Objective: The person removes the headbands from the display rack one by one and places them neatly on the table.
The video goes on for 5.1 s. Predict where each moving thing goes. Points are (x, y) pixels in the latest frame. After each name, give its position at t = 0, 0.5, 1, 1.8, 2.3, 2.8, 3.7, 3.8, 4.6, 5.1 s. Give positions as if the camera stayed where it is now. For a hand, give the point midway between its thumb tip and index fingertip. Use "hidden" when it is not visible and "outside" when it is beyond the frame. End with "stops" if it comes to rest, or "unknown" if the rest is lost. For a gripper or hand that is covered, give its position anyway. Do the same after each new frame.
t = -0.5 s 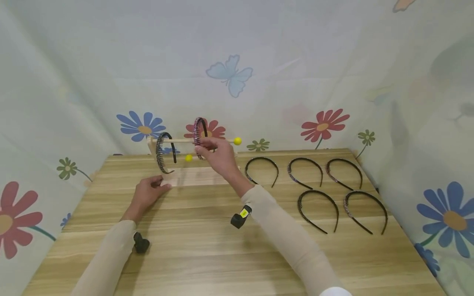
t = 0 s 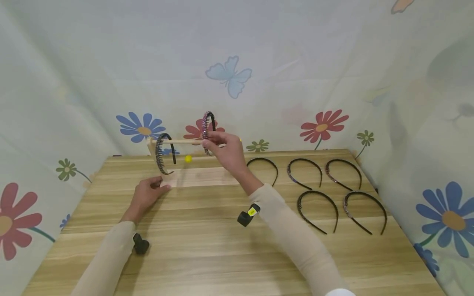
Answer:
black toothed headband with pink decoration: (209, 132) (218, 129) (229, 129) (244, 133) (250, 142) (253, 158) (260, 179) (261, 183) (267, 201) (268, 205)
right hand: (201, 138) (209, 138) (219, 138) (231, 140) (237, 147) (238, 159) (242, 179) (243, 181) (245, 195) (246, 198)

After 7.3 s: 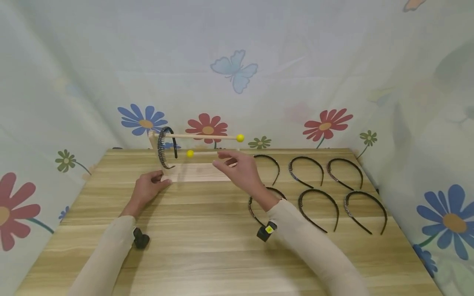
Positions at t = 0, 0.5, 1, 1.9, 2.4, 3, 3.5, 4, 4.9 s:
black toothed headband: (167, 148) (167, 148) (167, 148) (166, 148) (166, 146) (170, 135) (181, 130) (195, 126) (222, 123)
right hand: (211, 158) (183, 155) (164, 151) (157, 151) (159, 150) (164, 140) (174, 134) (187, 130) (212, 125)

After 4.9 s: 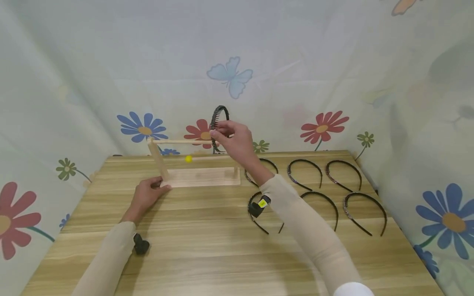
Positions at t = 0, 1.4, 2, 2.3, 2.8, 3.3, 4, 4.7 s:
black toothed headband: (220, 127) (242, 139) (237, 156) (235, 166) (230, 182) (226, 196) (222, 208) (222, 210)
right hand: (209, 130) (228, 142) (222, 156) (220, 163) (216, 179) (210, 192) (202, 201) (202, 201)

